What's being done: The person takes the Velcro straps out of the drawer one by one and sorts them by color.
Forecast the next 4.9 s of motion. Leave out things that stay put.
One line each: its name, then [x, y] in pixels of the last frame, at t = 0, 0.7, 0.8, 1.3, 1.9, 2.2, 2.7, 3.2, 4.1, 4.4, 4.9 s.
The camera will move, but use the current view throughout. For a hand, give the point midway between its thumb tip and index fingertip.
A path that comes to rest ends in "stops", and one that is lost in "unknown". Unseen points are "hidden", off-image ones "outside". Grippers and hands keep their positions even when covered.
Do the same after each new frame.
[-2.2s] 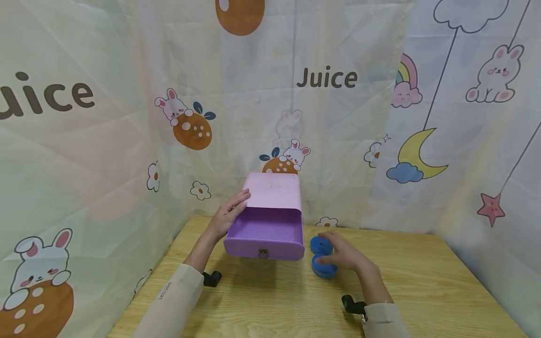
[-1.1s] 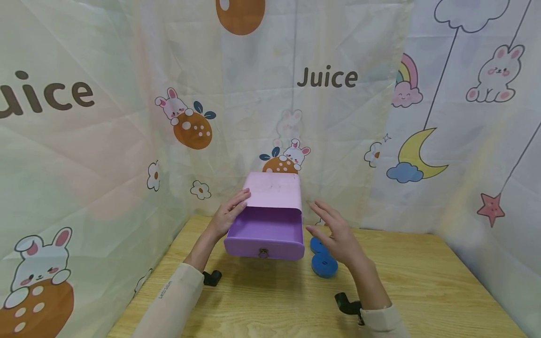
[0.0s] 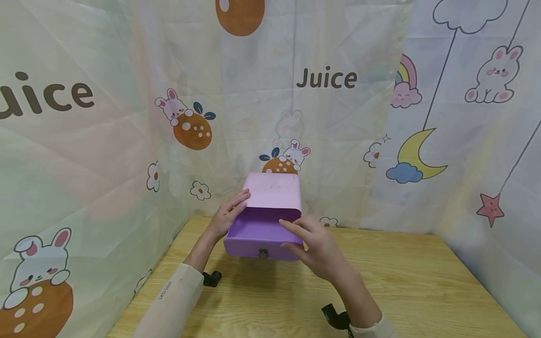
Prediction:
purple top drawer: [264, 235] [264, 235] [264, 235] [264, 234] [263, 234] [264, 234] [264, 234] [264, 234] [266, 227] [266, 225] [268, 222]
right hand: [282, 237] [267, 264] [265, 269] [265, 280] [265, 264] [262, 261] [261, 256] [263, 253] [267, 241] [268, 238] [268, 234]

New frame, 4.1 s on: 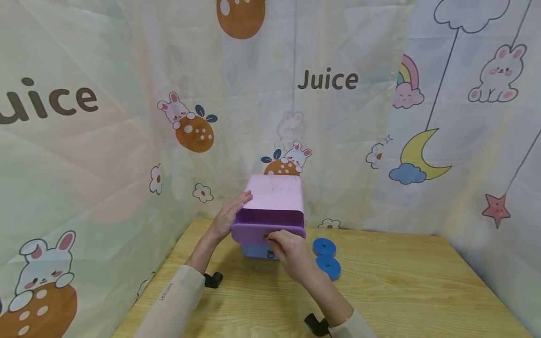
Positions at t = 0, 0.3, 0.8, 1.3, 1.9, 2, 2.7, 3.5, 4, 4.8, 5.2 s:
purple top drawer: [268, 228] [268, 227] [269, 224] [270, 221] stops
right hand: [269, 243] [269, 240] [270, 236] [270, 232] [270, 227] [270, 226] [271, 221] [273, 236] [273, 242] [272, 255] [272, 256]

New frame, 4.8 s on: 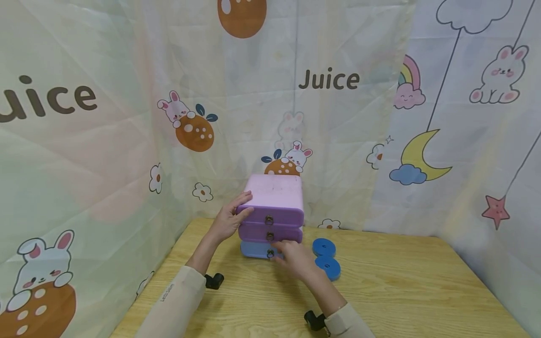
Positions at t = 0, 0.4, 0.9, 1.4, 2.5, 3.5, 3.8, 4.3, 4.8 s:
right hand: [272, 255] [272, 256] [273, 259] [271, 252] [270, 250] [270, 242] stops

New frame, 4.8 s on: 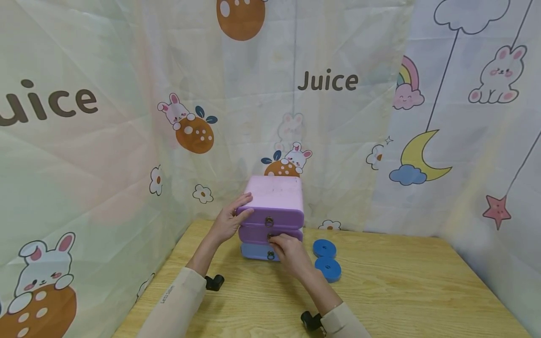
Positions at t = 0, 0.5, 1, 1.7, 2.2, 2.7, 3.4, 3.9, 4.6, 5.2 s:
purple middle drawer: [269, 236] [269, 236] [268, 240] [267, 244] [267, 247] [267, 251] [266, 254] stops
right hand: [270, 245] [270, 247] [268, 253] [269, 256] [267, 263] [267, 274] [266, 285] [265, 289] [259, 260] [263, 257]

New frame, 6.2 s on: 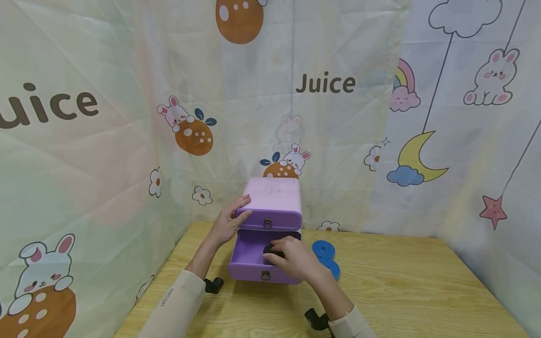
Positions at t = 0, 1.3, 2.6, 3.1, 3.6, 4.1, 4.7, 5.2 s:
black Velcro strap roll: [277, 250] [278, 250] [278, 246] [286, 242] [299, 238] [314, 237] [323, 235] [331, 236]
right hand: [268, 256] [276, 260] [275, 255] [282, 248] [297, 244] [314, 240] [323, 238] [330, 238]

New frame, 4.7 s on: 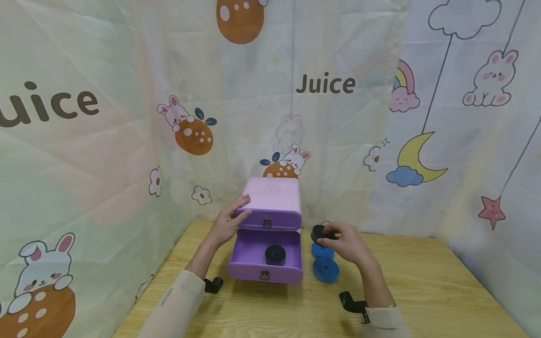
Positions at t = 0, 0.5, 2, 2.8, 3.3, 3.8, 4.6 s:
black Velcro strap roll: [323, 235] [330, 236] [344, 248] stops
right hand: [322, 238] [330, 238] [346, 251] [346, 252] [344, 245] [332, 228] [311, 223]

